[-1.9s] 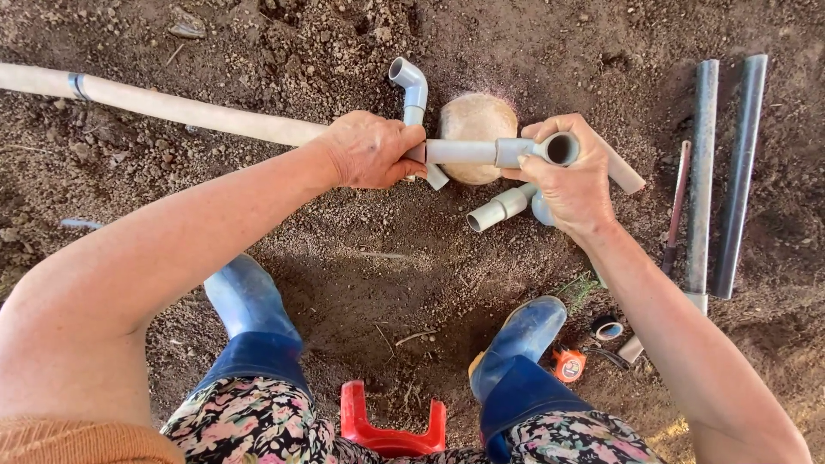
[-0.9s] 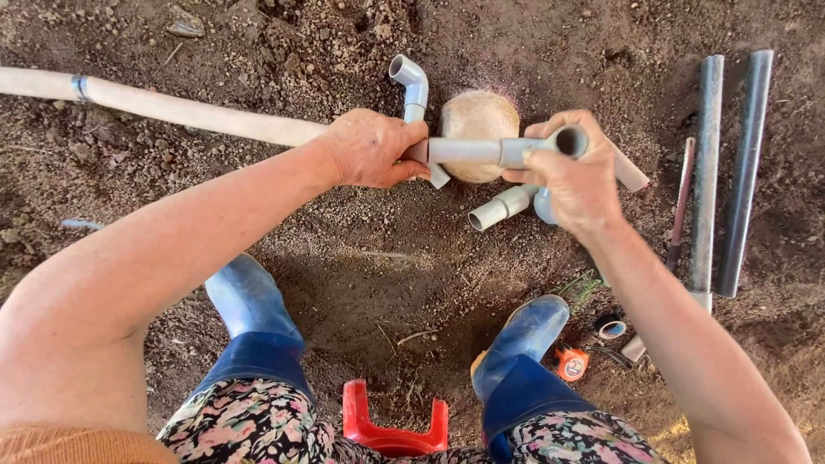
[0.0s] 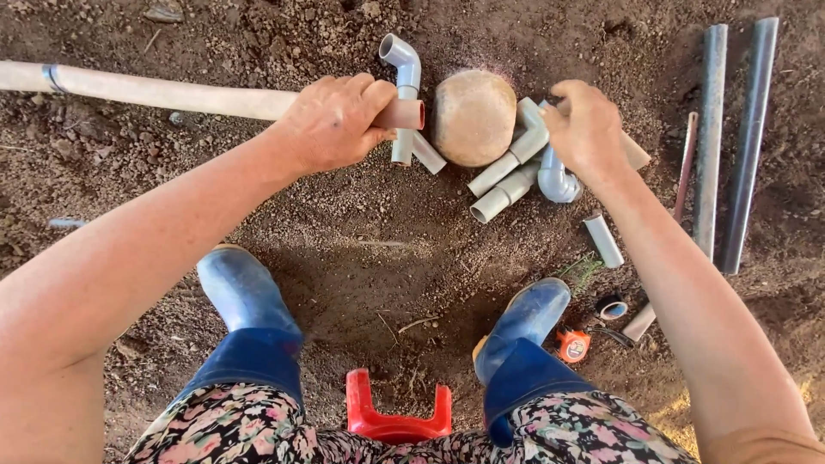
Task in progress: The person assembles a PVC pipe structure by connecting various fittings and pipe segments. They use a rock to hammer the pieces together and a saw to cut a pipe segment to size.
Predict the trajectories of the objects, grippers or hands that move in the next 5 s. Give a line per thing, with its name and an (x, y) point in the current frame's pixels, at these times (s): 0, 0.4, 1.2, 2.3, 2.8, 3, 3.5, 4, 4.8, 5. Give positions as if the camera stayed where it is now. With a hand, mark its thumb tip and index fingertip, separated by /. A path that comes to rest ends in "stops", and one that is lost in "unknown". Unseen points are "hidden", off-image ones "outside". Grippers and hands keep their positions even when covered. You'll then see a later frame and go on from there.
long white PVC pipe: (213, 99) (209, 101) (207, 105) (179, 111) (186, 110) (183, 107) (169, 101) (172, 106) (203, 117) (221, 104)
grey-green straight reducer coupling: (505, 193) (498, 200) (478, 154) (397, 138) (417, 137) (407, 136) (402, 134) (403, 140) (397, 151) (407, 139)
blue elbow with grey pipe segment: (407, 90) (407, 90) (407, 90) (407, 90) (407, 90) (407, 90) (407, 90) (407, 90) (412, 90) (491, 77)
left hand: (386, 124)/(379, 97) (385, 127)/(380, 95) (388, 142)/(383, 115) (376, 166)/(389, 109) (378, 157)/(375, 123) (341, 146)/(344, 110) (331, 133)/(332, 102) (374, 160)/(368, 126) (367, 171)/(365, 130) (368, 160)/(370, 118)
right hand: (545, 115)/(554, 94) (510, 194)/(504, 198) (468, 176)/(462, 131) (404, 161)/(401, 123) (447, 170)/(443, 122) (431, 164)/(433, 124) (432, 161)/(423, 133) (459, 89)/(442, 70) (448, 72)/(459, 77) (520, 102)/(532, 109)

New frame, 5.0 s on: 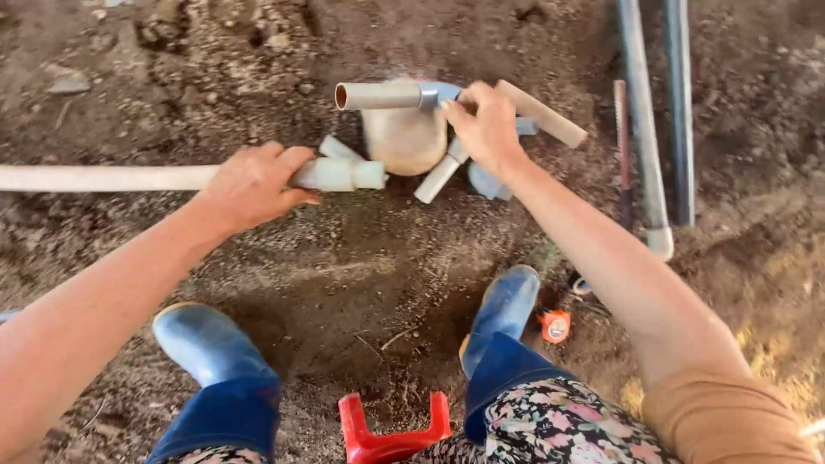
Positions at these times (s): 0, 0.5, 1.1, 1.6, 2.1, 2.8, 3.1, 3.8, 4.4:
long white PVC pipe: (148, 178) (191, 170) (181, 168) (136, 180) (128, 181) (138, 180) (138, 177) (120, 181) (68, 174)
grey-green straight reducer coupling: (338, 174) (331, 156) (339, 158) (328, 160) (332, 159) (337, 158) (341, 161) (348, 159) (370, 153)
blue elbow with grey pipe segment: (410, 95) (447, 53) stops
dark grey straight pipe: (681, 103) (681, 103) (683, 110) (712, 115) (596, 122) (594, 104) (694, 112) (718, 116) hidden
left hand: (312, 198)/(305, 157) (306, 181)/(291, 142) (310, 187)/(298, 140) (305, 182)/(290, 155) (306, 179)/(298, 144) (314, 180)/(299, 149) (317, 181)/(299, 154) (320, 184)/(306, 139) (341, 174)/(327, 142)
right hand: (447, 111)/(461, 115) (642, 175)/(641, 173) (680, 198)/(689, 191) (662, 120)/(683, 103) (491, 132)/(497, 130) (555, 110)/(562, 105) (679, 142)/(694, 133) (569, 138)/(577, 98) (466, 170)/(467, 125)

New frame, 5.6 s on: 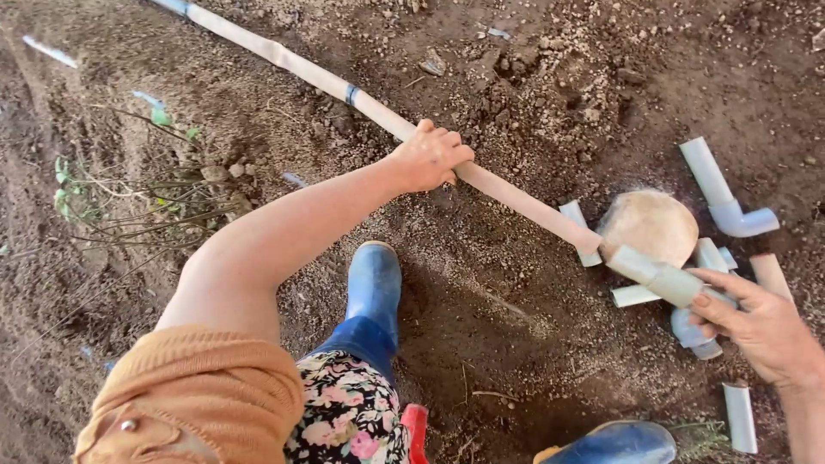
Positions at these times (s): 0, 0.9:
long white PVC pipe: (393, 125) (434, 147)
grey-green straight reducer coupling: (670, 282) (747, 238)
left hand: (455, 175)/(464, 157) (521, 215)/(537, 196)
right hand: (698, 300)/(692, 276) (591, 250)/(588, 211)

